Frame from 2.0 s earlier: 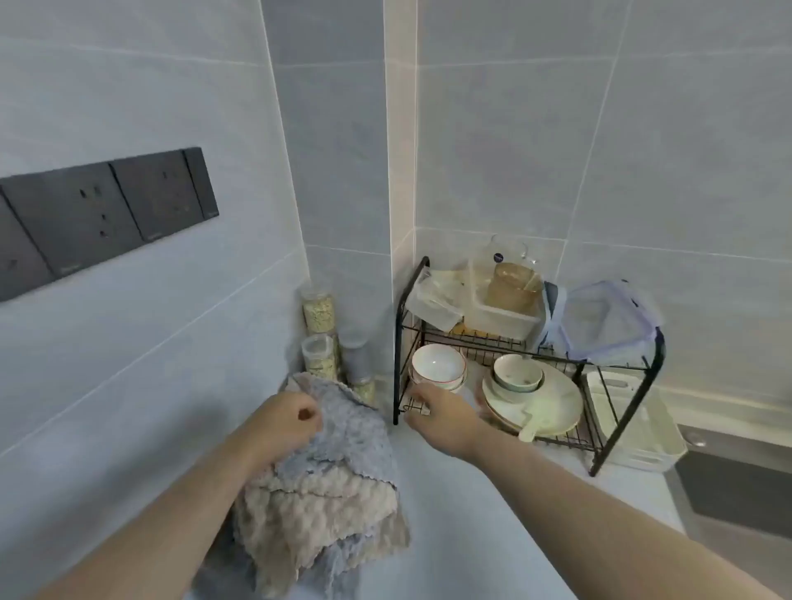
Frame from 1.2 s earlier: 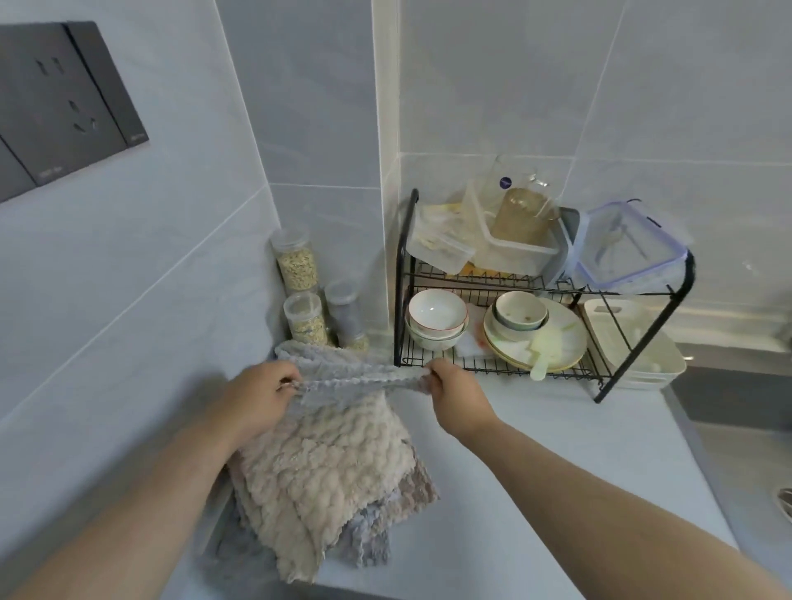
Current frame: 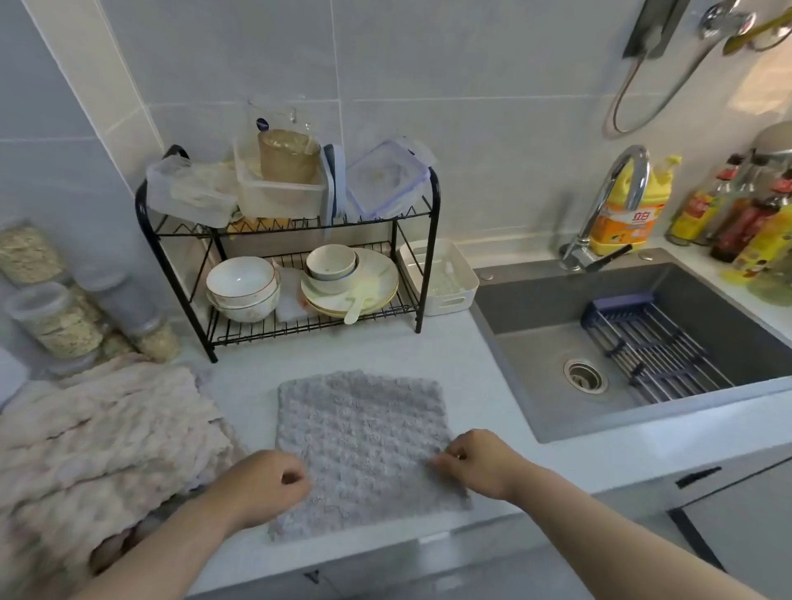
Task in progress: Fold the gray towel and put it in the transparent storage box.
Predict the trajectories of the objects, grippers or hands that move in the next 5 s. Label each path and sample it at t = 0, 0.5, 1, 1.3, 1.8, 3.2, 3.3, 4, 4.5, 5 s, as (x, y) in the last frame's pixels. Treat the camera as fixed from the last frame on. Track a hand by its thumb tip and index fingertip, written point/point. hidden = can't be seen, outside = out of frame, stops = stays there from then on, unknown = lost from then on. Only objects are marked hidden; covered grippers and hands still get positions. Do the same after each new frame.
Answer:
gray towel: (365, 452) (369, 448) (363, 435) (353, 438) (351, 472) (407, 448) (414, 449) (358, 473) (357, 461) (358, 457)
left hand: (308, 486)/(285, 498) (296, 391)/(292, 378) (282, 385)/(290, 386) (286, 406)/(289, 402) (266, 443)/(282, 448) (391, 511)/(379, 413) (395, 504)/(382, 412) (310, 474)/(312, 431) (291, 451)/(299, 441) (343, 479)/(343, 424)
right hand: (439, 456)/(466, 481) (401, 367)/(422, 383) (413, 362)/(414, 360) (420, 380)/(420, 379) (430, 436)/(427, 443) (471, 431)/(475, 425) (477, 429)/(478, 423) (345, 441)/(348, 439) (378, 425)/(366, 415) (380, 443)/(405, 464)

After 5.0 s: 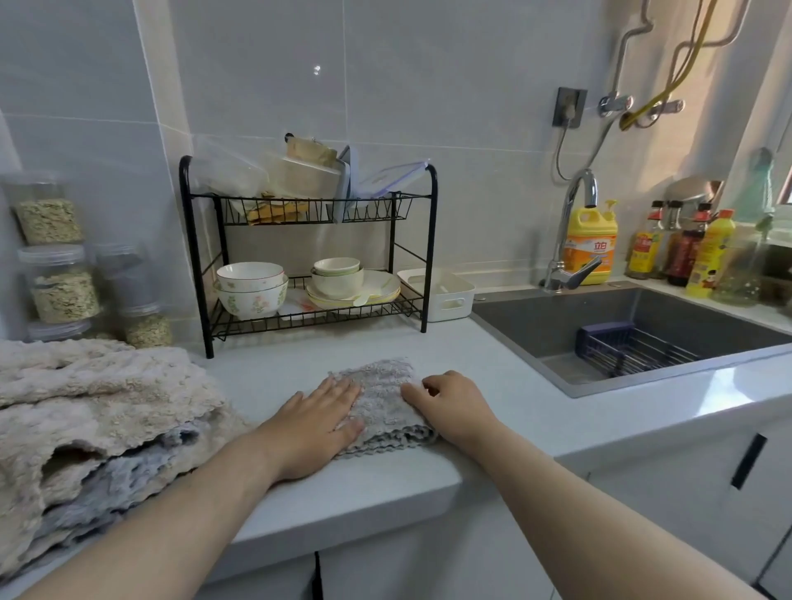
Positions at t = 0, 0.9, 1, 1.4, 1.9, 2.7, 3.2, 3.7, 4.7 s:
gray towel: (381, 403) (388, 381) (386, 376) (401, 377) (406, 389) (401, 370) (399, 368) (485, 159) outside
left hand: (366, 424)/(360, 382) (366, 387)/(368, 362) (368, 387)/(364, 358) (364, 379)/(372, 369) (368, 359)/(362, 375) (368, 384)/(362, 345) (358, 382)/(355, 346) (440, 167)/(432, 140) outside
right hand: (406, 385)/(434, 414) (419, 393)/(426, 376) (410, 397)/(417, 378) (442, 381)/(433, 360) (444, 369)/(432, 372) (433, 384)/(436, 348) (434, 379)/(440, 340) (527, 171)/(533, 139) outside

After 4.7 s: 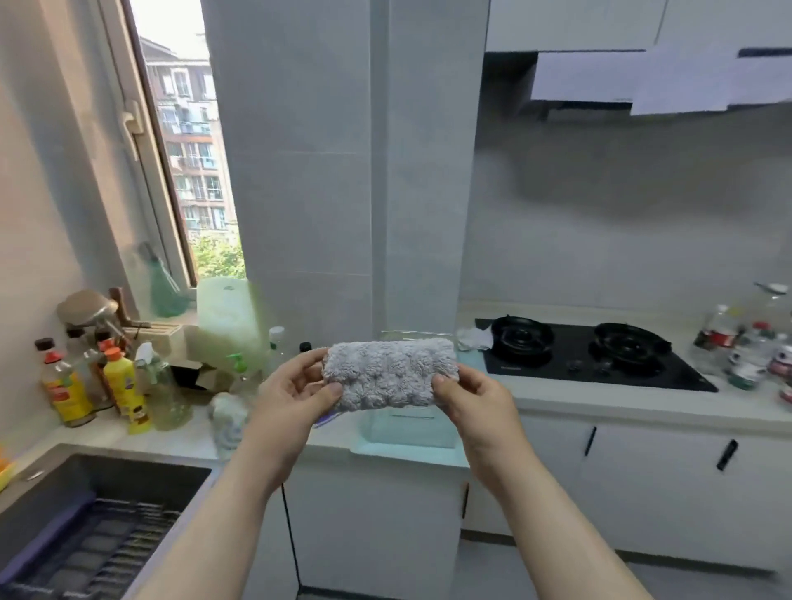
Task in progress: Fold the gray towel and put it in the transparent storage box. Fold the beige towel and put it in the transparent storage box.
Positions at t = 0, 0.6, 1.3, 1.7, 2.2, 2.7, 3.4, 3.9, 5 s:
gray towel: (391, 374) (407, 312) (401, 381) (387, 381) (387, 373) (387, 371) (391, 365) (391, 365) hidden
left hand: (338, 391)/(332, 351) (382, 331)/(381, 311) (380, 356)/(380, 344) (380, 352)/(380, 349) (365, 349)/(375, 355) (356, 360)/(374, 364) (335, 340)/(341, 347) (328, 341)/(309, 348) unknown
right hand: (429, 380)/(429, 372) (426, 319)/(424, 313) (407, 373)/(403, 369) (398, 366)/(396, 373) (400, 350)/(384, 362) (399, 347)/(382, 361) (394, 342)/(391, 350) (353, 316)/(340, 315) unknown

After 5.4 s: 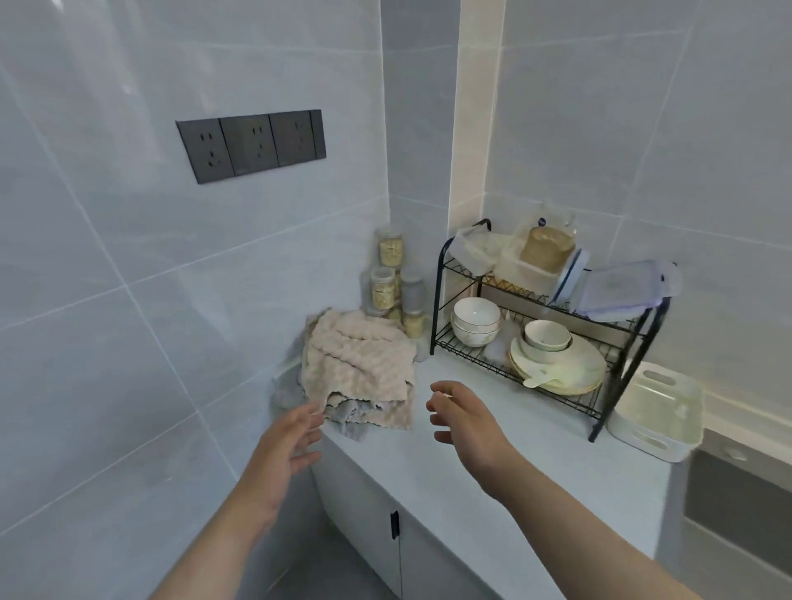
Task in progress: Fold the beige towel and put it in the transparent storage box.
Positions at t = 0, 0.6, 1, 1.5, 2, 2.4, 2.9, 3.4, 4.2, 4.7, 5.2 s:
beige towel: (359, 356) (355, 356) (348, 349) (419, 298) (533, 374) (508, 447) (497, 470) (502, 477) (487, 496) (493, 497) (514, 510)
left hand: (313, 415)/(322, 402) (321, 386)/(321, 386) (304, 347)/(305, 345) (371, 259)/(375, 252) (472, 325)/(480, 315) (432, 427)/(441, 419) (463, 400)/(464, 404) (489, 400)/(486, 394) (420, 472)/(418, 472) (473, 489)/(489, 463) (499, 520)/(522, 469)
right hand: (434, 394)/(425, 387) (393, 367)/(395, 379) (401, 361)/(403, 363) (503, 298)/(503, 294) (633, 384)/(630, 377) (576, 513)/(569, 501) (592, 478)/(595, 484) (603, 453)/(601, 453) (555, 584)/(553, 584) (567, 535)/(582, 549) (578, 540)/(576, 535)

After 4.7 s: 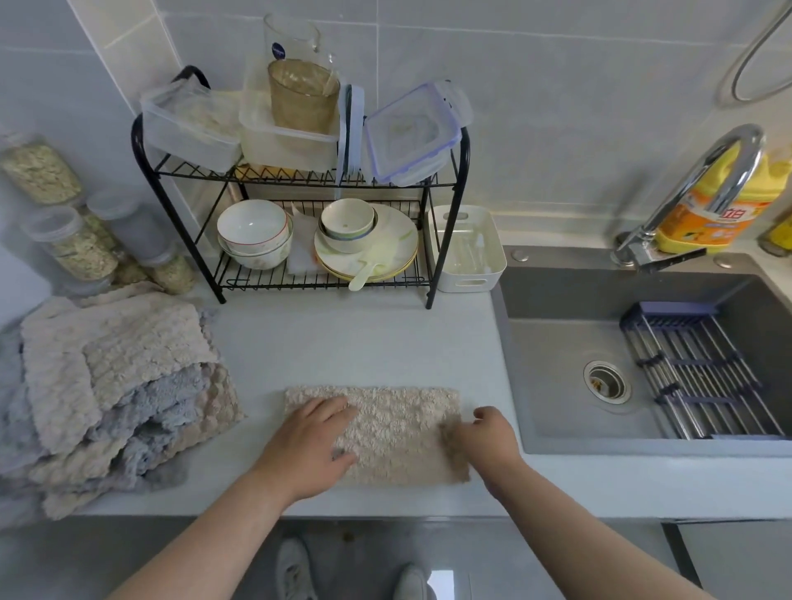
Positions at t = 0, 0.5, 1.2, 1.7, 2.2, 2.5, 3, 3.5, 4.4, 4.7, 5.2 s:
beige towel: (377, 433) (400, 426) (372, 417) (381, 417) (389, 411) (411, 403) (358, 340) (290, 312) (684, 432) outside hidden
left hand: (357, 450)/(358, 404) (394, 452)/(390, 382) (340, 435)/(327, 381) (327, 418)/(320, 376) (379, 419)/(358, 369) (381, 393)/(391, 376) (326, 323)/(337, 308) (243, 307)/(260, 279) (628, 429)/(644, 347) outside unknown
right hand: (456, 423)/(468, 420) (463, 416)/(459, 413) (364, 383)/(387, 339) (413, 396)/(419, 388) (411, 389)/(419, 391) (421, 365)/(424, 352) (400, 321)/(381, 311) (330, 305)/(306, 278) (710, 514)/(714, 452) unknown

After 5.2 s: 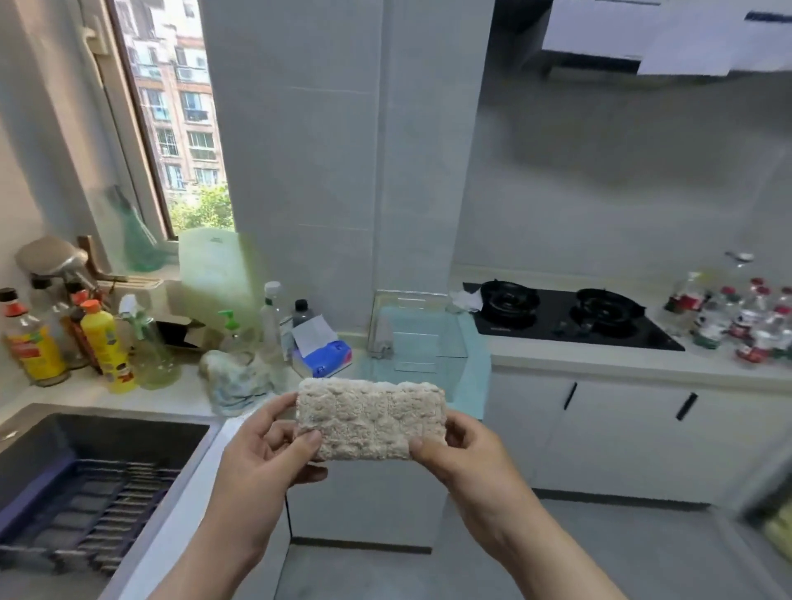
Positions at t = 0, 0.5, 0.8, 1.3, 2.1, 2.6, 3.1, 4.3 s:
beige towel: (370, 419) (394, 304) (418, 283) (415, 327) (401, 330) (399, 328) (401, 335) (448, 291)
left hand: (314, 440)/(305, 397) (367, 323)/(370, 310) (399, 307)/(400, 294) (375, 310)/(374, 305) (372, 306)/(376, 302) (369, 304)/(379, 302) (366, 304)/(374, 306) (372, 341)/(337, 348)
right hand: (409, 446)/(406, 417) (421, 325)/(417, 319) (434, 300)/(430, 291) (417, 330)/(414, 329) (406, 317)/(404, 342) (400, 309)/(391, 328) (405, 314)/(401, 338) (383, 325)/(372, 317)

